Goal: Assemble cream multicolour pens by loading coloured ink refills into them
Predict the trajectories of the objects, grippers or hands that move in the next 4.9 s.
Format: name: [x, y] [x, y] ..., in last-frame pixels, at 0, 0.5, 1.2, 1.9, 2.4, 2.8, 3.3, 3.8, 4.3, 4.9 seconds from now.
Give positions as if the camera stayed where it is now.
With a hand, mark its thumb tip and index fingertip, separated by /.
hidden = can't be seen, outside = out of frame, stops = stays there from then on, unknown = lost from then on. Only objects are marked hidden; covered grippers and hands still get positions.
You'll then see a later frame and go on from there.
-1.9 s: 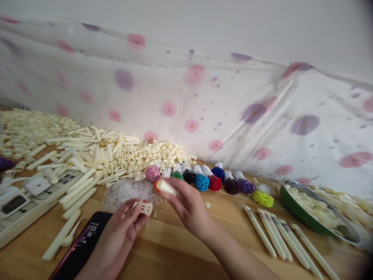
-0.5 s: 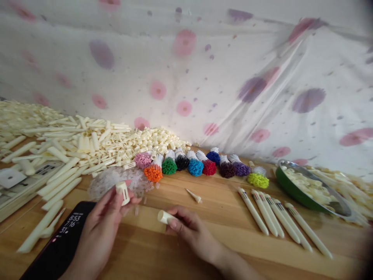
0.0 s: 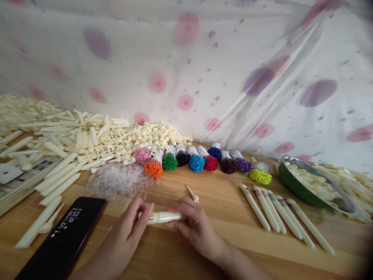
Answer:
cream pen barrel: [171, 217] [175, 221] [174, 220] [168, 224] [165, 223] [171, 230] [169, 228] [167, 225] [168, 223] [164, 238]
slotted cream pen top: [153, 218] [153, 219] [151, 219] [149, 221] [147, 220] [151, 223] [149, 221] [148, 219] [150, 219] [144, 226]
small cream pen plunger: [194, 195] [191, 196] [185, 191] [186, 198] stops
left hand: [152, 209]/[148, 221] [154, 212]/[149, 224] [153, 208]/[147, 221] [152, 208]/[146, 219] [147, 207]/[144, 219] [148, 208]/[145, 221] [146, 207]/[145, 220] [145, 205]/[145, 217] [147, 206]/[146, 217] [142, 207]/[139, 223]
right hand: [169, 223]/[165, 215] [169, 227]/[169, 216] [168, 230]/[172, 214] [167, 223]/[167, 221] [165, 229]/[166, 220] [171, 210]/[166, 231] [171, 212]/[164, 232] [170, 214]/[164, 229] [169, 211]/[166, 229] [161, 226]/[167, 251]

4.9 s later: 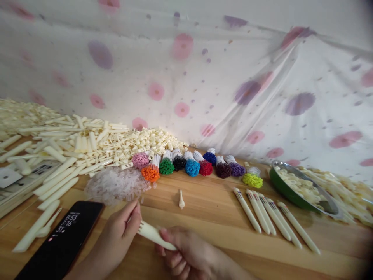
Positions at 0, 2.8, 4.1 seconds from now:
cream pen barrel: [160, 240] hidden [140, 194]
slotted cream pen top: [142, 228] hidden [148, 184]
bundle of pink refills: [141, 159] [148, 151] [145, 160]
right hand: [158, 228]/[163, 252] [140, 167]/[141, 166] [188, 164]/[190, 165]

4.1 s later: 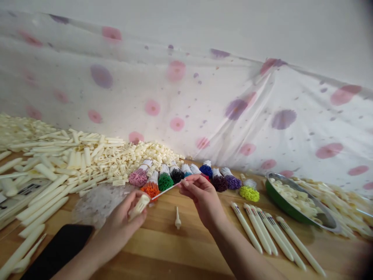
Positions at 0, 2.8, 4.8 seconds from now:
cream pen barrel: [135, 214] [155, 249] [156, 260]
slotted cream pen top: [143, 202] [162, 251] [170, 250]
pink ink refill: [166, 191] [173, 249] [168, 255]
left hand: [149, 208]/[148, 196] [159, 253]/[171, 242] [174, 256]/[174, 251]
right hand: [184, 180]/[186, 182] [178, 248]/[176, 251] [183, 247]/[183, 226]

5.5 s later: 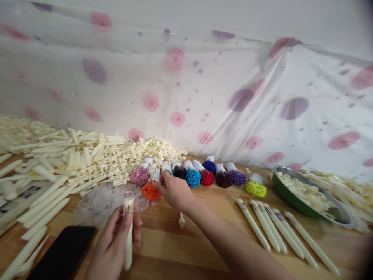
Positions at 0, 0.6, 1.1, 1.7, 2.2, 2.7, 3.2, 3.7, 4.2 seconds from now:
cream pen barrel: [128, 245] [128, 237] [148, 230] [134, 241] [130, 240] [152, 245] [153, 248] [155, 252] [154, 252]
slotted cream pen top: [128, 207] [127, 201] [144, 199] [139, 221] [134, 219] [165, 230] [168, 235] [170, 238] [169, 238]
orange ink refill: hidden [158, 187] [157, 190] [175, 235] [171, 225] [194, 207] [188, 220] [180, 231] [170, 240]
left hand: [137, 209]/[138, 212] [135, 203]/[137, 208] [147, 194]/[154, 196] [161, 228]/[152, 236] [157, 223]/[149, 228] [166, 239]/[163, 249] [167, 245]/[165, 251] stops
right hand: [155, 184]/[160, 183] [151, 184]/[152, 188] [161, 197]/[162, 204] [192, 224]/[196, 243] [189, 211]/[180, 219] [215, 189]/[210, 196] [199, 202]/[193, 213] [183, 220]/[182, 232] [174, 223]/[178, 242]

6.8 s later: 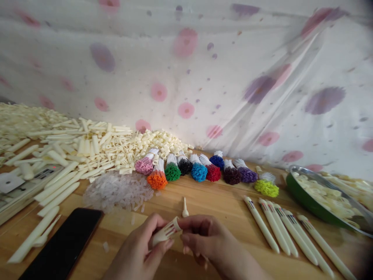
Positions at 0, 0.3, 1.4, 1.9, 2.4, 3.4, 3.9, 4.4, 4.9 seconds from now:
cream pen barrel: [155, 240] [158, 247] [137, 214] [142, 217] [147, 218] [154, 228] [155, 229] [149, 228] [151, 231]
slotted cream pen top: [172, 229] [174, 238] [143, 199] [148, 202] [160, 214] [161, 233] [164, 234] [165, 224] [167, 224]
orange ink refill: [170, 231] [173, 241] [144, 202] [147, 205] hidden hidden hidden hidden hidden
green ink refill: hidden hidden hidden hidden [195, 218] [175, 251] [178, 246] [173, 225] [172, 226]
left hand: [170, 236]/[170, 238] [173, 244]/[172, 246] [151, 207]/[148, 213] [157, 211]/[151, 217] [153, 220]/[160, 208] [152, 227]/[165, 224] [157, 231]/[170, 224] [160, 230]/[168, 217] [164, 233]/[171, 218]
right hand: [178, 236]/[169, 231] [188, 252]/[177, 249] [172, 168]/[174, 164] [167, 169]/[168, 170] [219, 224]/[223, 242] [197, 276]/outside [196, 263]/[198, 273] [173, 220]/[180, 229] [173, 212]/[178, 237]

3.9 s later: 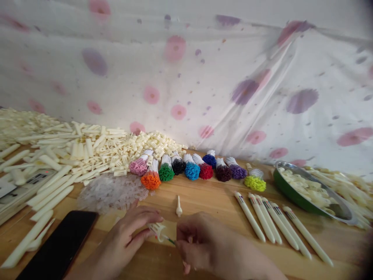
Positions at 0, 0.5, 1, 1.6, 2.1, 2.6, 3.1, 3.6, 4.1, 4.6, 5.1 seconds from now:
cream pen barrel: [149, 226] [143, 225] [145, 228] [145, 230] [141, 225] [137, 215] [136, 214] [135, 210] [140, 211] [147, 218] [150, 222]
slotted cream pen top: [157, 230] [159, 221] [160, 221] [160, 223] [156, 214] [148, 202] [147, 202] [143, 198] [148, 199] [161, 214] [165, 217]
green ink refill: [169, 240] [164, 220] [164, 221] [158, 227] [156, 219] [146, 207] [146, 205] [142, 200] [146, 203] [158, 214] [161, 217]
black ink refill: hidden hidden hidden hidden hidden hidden hidden [191, 168] [195, 179] [185, 207] [184, 211]
bundle of black refills: [178, 165] [178, 165] [178, 165] [178, 165] [178, 165] [178, 165] [178, 173] [178, 180] stops
left hand: [151, 228]/[163, 220] [153, 226]/[161, 214] [157, 229]/[164, 215] [157, 230]/[163, 217] [154, 222]/[160, 210] [147, 212]/[150, 203] [148, 211]/[150, 203] [144, 204]/[144, 202] [148, 207]/[149, 207] [149, 219]/[160, 209] [150, 227]/[165, 211]
right hand: [186, 253]/[187, 261] [164, 215]/[172, 223] [164, 208]/[170, 231] [172, 241]/[154, 234] [176, 206]/[173, 201] [177, 158]/[181, 156] unknown

